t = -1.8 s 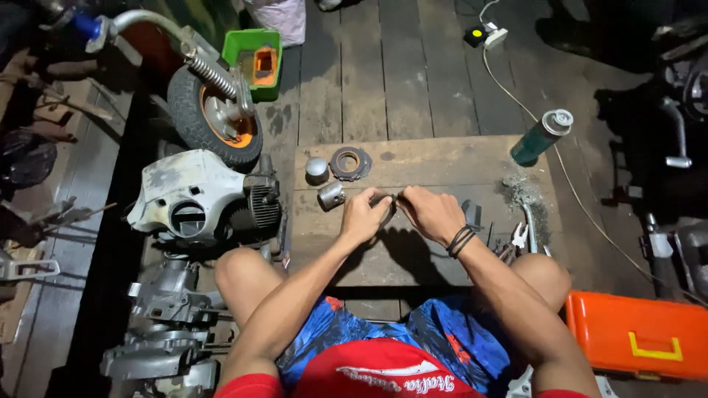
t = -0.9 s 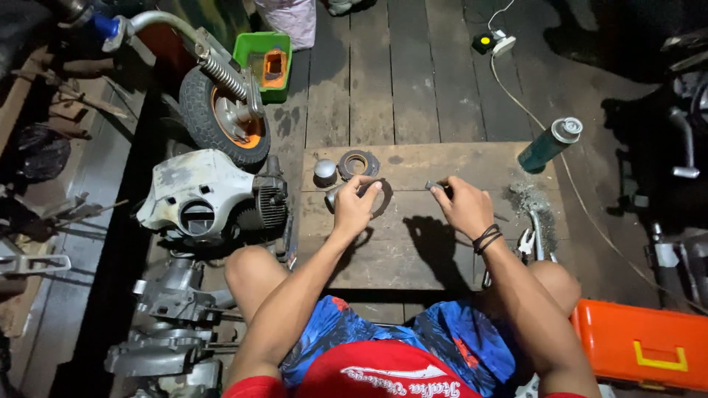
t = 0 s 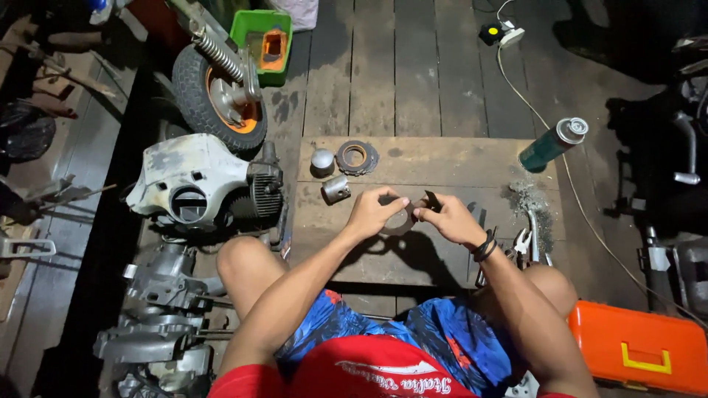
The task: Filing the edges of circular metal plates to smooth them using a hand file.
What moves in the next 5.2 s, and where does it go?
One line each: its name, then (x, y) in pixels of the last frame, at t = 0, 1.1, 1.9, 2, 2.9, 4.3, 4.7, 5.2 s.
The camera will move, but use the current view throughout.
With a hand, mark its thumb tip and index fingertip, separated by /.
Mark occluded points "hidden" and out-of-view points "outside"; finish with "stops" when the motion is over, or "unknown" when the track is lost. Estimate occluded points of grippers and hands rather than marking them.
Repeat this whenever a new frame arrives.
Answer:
dark metal ring plate: (395, 214) (400, 219) (400, 218) (400, 220) (382, 202) (388, 217) (387, 216) (393, 219)
flat hand file: (435, 205) (437, 203) (435, 204) (435, 204) (510, 164) (448, 199) (425, 208) (425, 209)
left hand: (408, 202)/(402, 204) (406, 204)/(400, 202) (408, 204)/(399, 201) (407, 205)/(401, 204) (385, 185)/(379, 183) (395, 200)/(390, 203) (395, 200)/(389, 202) (399, 203)/(394, 207)
right hand: (416, 213)/(418, 216) (419, 213)/(420, 218) (421, 213)/(423, 218) (421, 214)/(423, 220) (492, 156)/(511, 134) (429, 205)/(429, 196) (413, 214)/(415, 215) (412, 217)/(413, 222)

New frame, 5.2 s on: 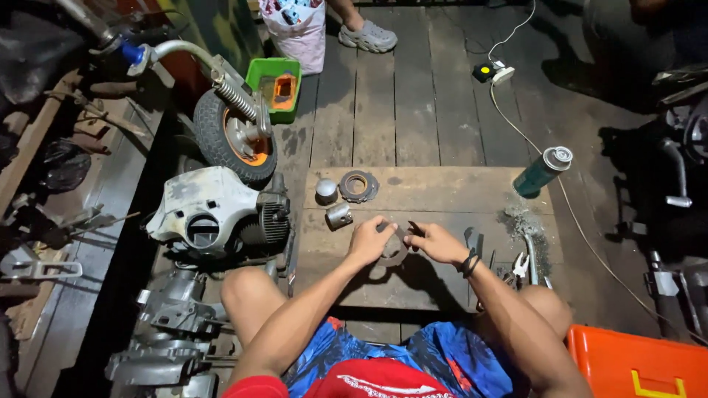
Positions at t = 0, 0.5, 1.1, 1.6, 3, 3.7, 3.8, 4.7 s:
dark metal ring plate: (389, 243) (399, 248) (401, 248) (401, 247) (388, 245) (389, 242) (392, 245) (401, 227)
flat hand file: (419, 232) (425, 229) (428, 228) (430, 227) (423, 230) (432, 227) (428, 231) (439, 226)
left hand: (395, 228)/(390, 231) (401, 225)/(398, 234) (398, 226)/(396, 235) (399, 228)/(397, 232) (394, 243)/(391, 239) (388, 232)/(386, 231) (392, 235)/(390, 237) (393, 224)/(387, 216)
right hand: (407, 241)/(409, 246) (415, 236)/(420, 245) (416, 234)/(419, 243) (416, 234)/(420, 241) (416, 231)/(419, 242) (420, 226)/(429, 239) (411, 234)/(421, 242) (423, 224)/(423, 230)

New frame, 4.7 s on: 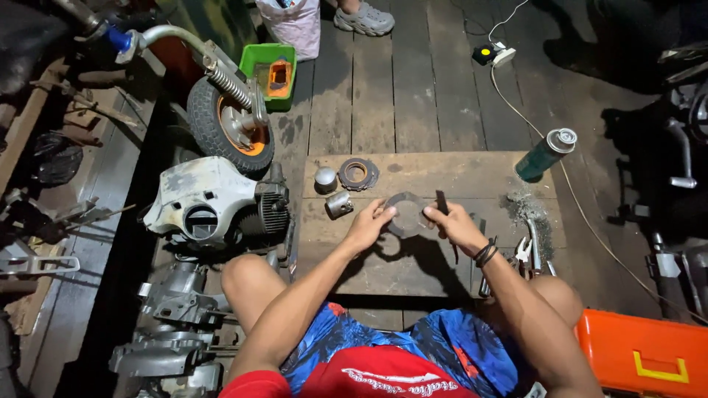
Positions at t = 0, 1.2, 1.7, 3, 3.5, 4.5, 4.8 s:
dark metal ring plate: (406, 214) (388, 214) (379, 206) (388, 214) (396, 219) (389, 223) (389, 220)
flat hand file: (445, 213) (437, 223) (461, 191) (447, 205) (434, 214) (534, 193) (528, 195)
left hand: (398, 211)/(392, 202) (388, 213)/(383, 204) (387, 208)/(383, 198) (378, 198)/(384, 196) stops
right hand: (428, 211)/(429, 217) (436, 232)/(440, 226) (447, 197)/(457, 193) (437, 207)/(436, 198) (425, 215)/(424, 205) (545, 165)/(546, 156) (529, 172)/(535, 158)

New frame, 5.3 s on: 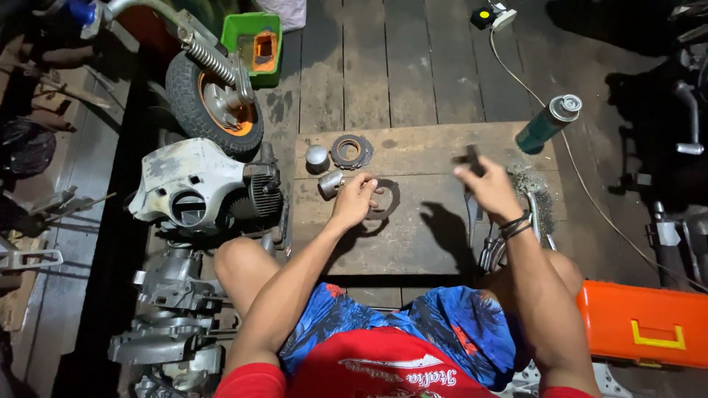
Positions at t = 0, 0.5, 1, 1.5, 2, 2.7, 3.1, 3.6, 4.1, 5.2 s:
dark metal ring plate: (381, 199) (386, 203) (392, 201) (390, 201) (391, 184) (373, 179) (379, 180) (379, 180) (375, 185) (382, 199)
flat hand file: (477, 167) (428, 186) (416, 182) (412, 180) (427, 173) (400, 175) (401, 173) (401, 174) (398, 178) (409, 186)
left hand: (374, 184)/(378, 182) (382, 189)/(387, 187) (390, 186)/(391, 189) (389, 186)/(390, 191) (376, 162)/(381, 165) (362, 160)/(364, 159) (381, 169)/(381, 157) (382, 170)/(379, 158) (385, 172)/(382, 164) (390, 190)/(388, 184)
right hand: (452, 171)/(464, 175) (412, 194)/(415, 190) (403, 193)/(410, 199) (398, 187)/(407, 194) (408, 171)/(416, 185) (404, 179)/(402, 151) (401, 176)/(393, 158) (404, 176)/(396, 162) (401, 181)/(400, 178) (409, 188)/(411, 185)

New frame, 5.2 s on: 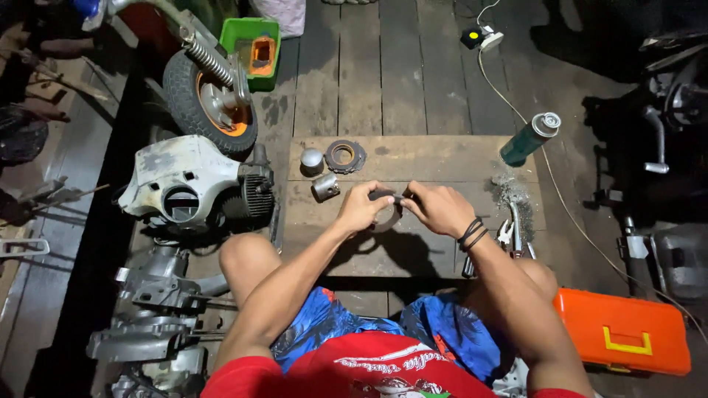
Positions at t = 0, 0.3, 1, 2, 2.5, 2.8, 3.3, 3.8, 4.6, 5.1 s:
dark metal ring plate: (384, 210) (387, 200) (389, 202) (388, 204) (386, 193) (386, 196) (389, 210) (389, 193) stops
left hand: (392, 202)/(390, 196) (393, 191)/(389, 186) (397, 190)/(394, 184) (397, 193)/(395, 189) (394, 184)/(392, 179) (395, 187)/(393, 181) (396, 204)/(395, 199) (395, 184)/(393, 178) stops

